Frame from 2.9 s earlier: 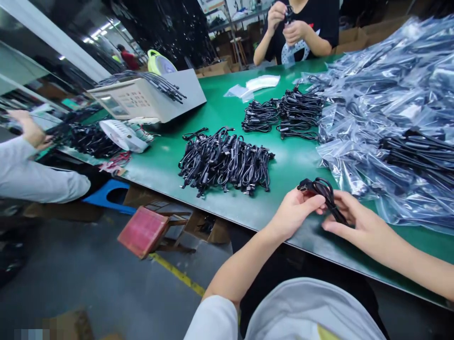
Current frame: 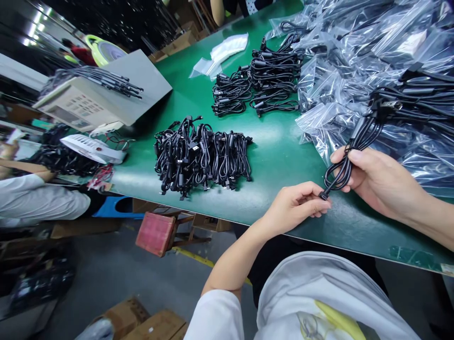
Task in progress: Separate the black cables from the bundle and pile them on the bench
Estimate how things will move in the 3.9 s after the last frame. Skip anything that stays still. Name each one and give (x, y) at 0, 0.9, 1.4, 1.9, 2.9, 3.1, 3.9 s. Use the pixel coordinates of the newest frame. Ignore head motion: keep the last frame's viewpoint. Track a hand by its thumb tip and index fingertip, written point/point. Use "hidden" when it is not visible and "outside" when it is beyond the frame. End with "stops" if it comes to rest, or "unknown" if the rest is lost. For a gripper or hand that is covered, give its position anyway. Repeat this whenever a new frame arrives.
coiled black cable: (353, 151) (350, 159) hidden hidden (344, 195) (340, 197) (333, 190)
coiled black cable: hidden (236, 159) (231, 153) (285, 181) (305, 185) (307, 188) (313, 196)
left hand: (338, 204)/(326, 206) (254, 162)/(244, 149) (243, 152)/(237, 146) (293, 168)/(296, 164) (290, 173)/(296, 157) (290, 174)/(299, 159) (298, 178)/(306, 160)
right hand: (342, 151)/(332, 161) (340, 170)/(336, 168) unknown

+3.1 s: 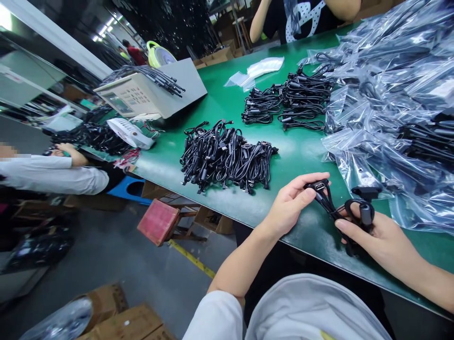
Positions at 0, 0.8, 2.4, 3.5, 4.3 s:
coiled black cable: (360, 221) (355, 212) (396, 202) (386, 207) (395, 221)
coiled black cable: (330, 205) (336, 214) (370, 198) (364, 200) (381, 218)
left hand: (318, 189)/(325, 176) (326, 194)/(332, 179) (300, 203)/(300, 200) (361, 246)/(347, 228) (257, 161)/(259, 160)
right hand: (331, 224)/(335, 222) (329, 220)/(331, 225) (361, 186)/(358, 177) (356, 189)/(353, 182) (354, 208)/(353, 198)

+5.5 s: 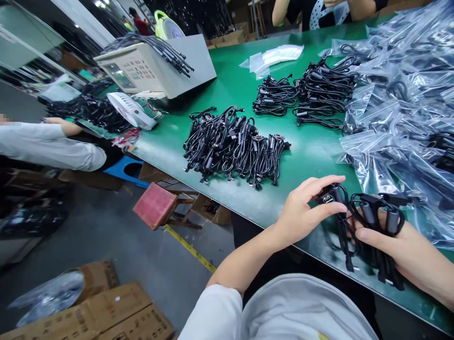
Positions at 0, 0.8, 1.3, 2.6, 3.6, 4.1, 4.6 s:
coiled black cable: (390, 231) (447, 221) (441, 220) (441, 220) (443, 220) (441, 221) (439, 227)
coiled black cable: (372, 227) (424, 212) (422, 212) (420, 213) (421, 212) (419, 213) (415, 217)
coiled black cable: (342, 219) (395, 203) (396, 203) (395, 203) (397, 203) (395, 205) (387, 203)
left hand: (351, 208)/(347, 181) (378, 243)/(359, 225) (377, 236)/(367, 243) (373, 235)/(364, 242) (372, 230)/(362, 241) (372, 231)/(361, 241) (384, 243)/(368, 225)
right hand: (349, 229)/(349, 220) (389, 203)/(383, 194) (392, 197)/(395, 194) (394, 198)/(390, 193) (396, 200)/(395, 197) (394, 200)/(391, 195) (388, 211)/(388, 203)

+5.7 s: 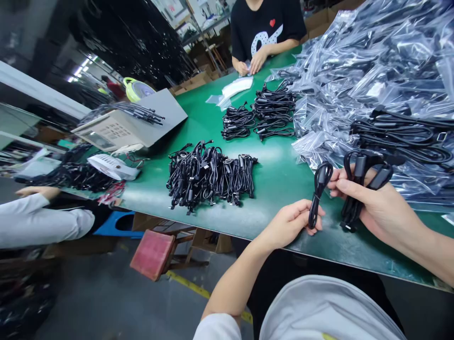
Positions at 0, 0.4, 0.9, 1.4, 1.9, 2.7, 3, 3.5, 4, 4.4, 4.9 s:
coiled black cable: (372, 187) (357, 194) (355, 199) (350, 202) (347, 210) (347, 210) (347, 210) (343, 210) (373, 180) (367, 184) (366, 186)
coiled black cable: (356, 185) (344, 197) (346, 201) (339, 201) (334, 208) (334, 209) (334, 209) (332, 210) (361, 177) (356, 181) (356, 183)
coiled black cable: (318, 194) (333, 205) (336, 204) (330, 202) (324, 207) (324, 209) (324, 209) (323, 209) (351, 177) (346, 181) (346, 183)
coiled black cable: hidden hidden (241, 168) (274, 183) (296, 194) (295, 197) (295, 198) (300, 207) (334, 175) (332, 179) (332, 181)
left hand: (319, 211)/(322, 216) (322, 218)/(321, 214) (256, 177)/(252, 177) (286, 177)/(280, 176) (301, 187)/(286, 179) (299, 187)/(287, 178) (297, 187)/(287, 179) (305, 192)/(293, 182) (334, 222)/(321, 214) (329, 215)/(330, 217) (329, 215)/(330, 219)
right hand: (332, 180)/(335, 176) (321, 200)/(321, 190) (320, 200)/(316, 198) (314, 199)/(310, 194) (313, 217)/(318, 216) unknown

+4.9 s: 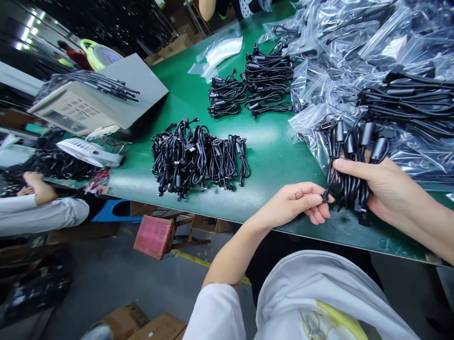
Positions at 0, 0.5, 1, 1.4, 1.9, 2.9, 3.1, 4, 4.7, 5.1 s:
coiled black cable: (375, 165) (372, 166) (371, 168) (354, 172) (224, 76) hidden hidden hidden hidden hidden
coiled black cable: (335, 161) (333, 162) (333, 165) (325, 172) hidden hidden hidden hidden hidden hidden
coiled black cable: hidden hidden hidden (239, 157) (239, 157) (239, 157) (263, 154) (321, 174) (314, 175) (323, 185)
left hand: (330, 199)/(329, 202) (329, 198)/(329, 202) (328, 196)/(328, 203) (318, 209)/(316, 208) (271, 202)/(281, 195) (197, 191)/(203, 180) (211, 185)/(210, 174) (306, 164)/(297, 163) (311, 175)/(299, 163) (312, 175)/(310, 169)
right hand: (329, 167)/(337, 160) (328, 169)/(337, 163) (328, 168)/(338, 165) (326, 177)/(321, 162) (235, 94)/(233, 86) (230, 157)/(225, 156) (268, 152)/(264, 159) (326, 183)/(316, 171) (327, 195)/(315, 179) (318, 200)/(316, 200)

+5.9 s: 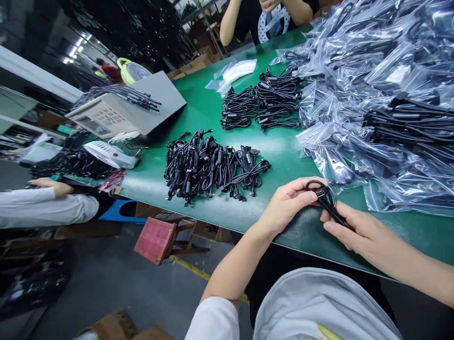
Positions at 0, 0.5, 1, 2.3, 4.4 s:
coiled black cable: (328, 205) (345, 231) (392, 180) (373, 186) hidden
left hand: (322, 194)/(326, 187) (332, 203)/(330, 179) (372, 245)/(360, 232) (373, 240)/(346, 232) (294, 189)/(291, 178)
right hand: (322, 220)/(322, 226) (326, 221)/(325, 229) (384, 159)/(377, 167) (369, 167)/(368, 170) unknown

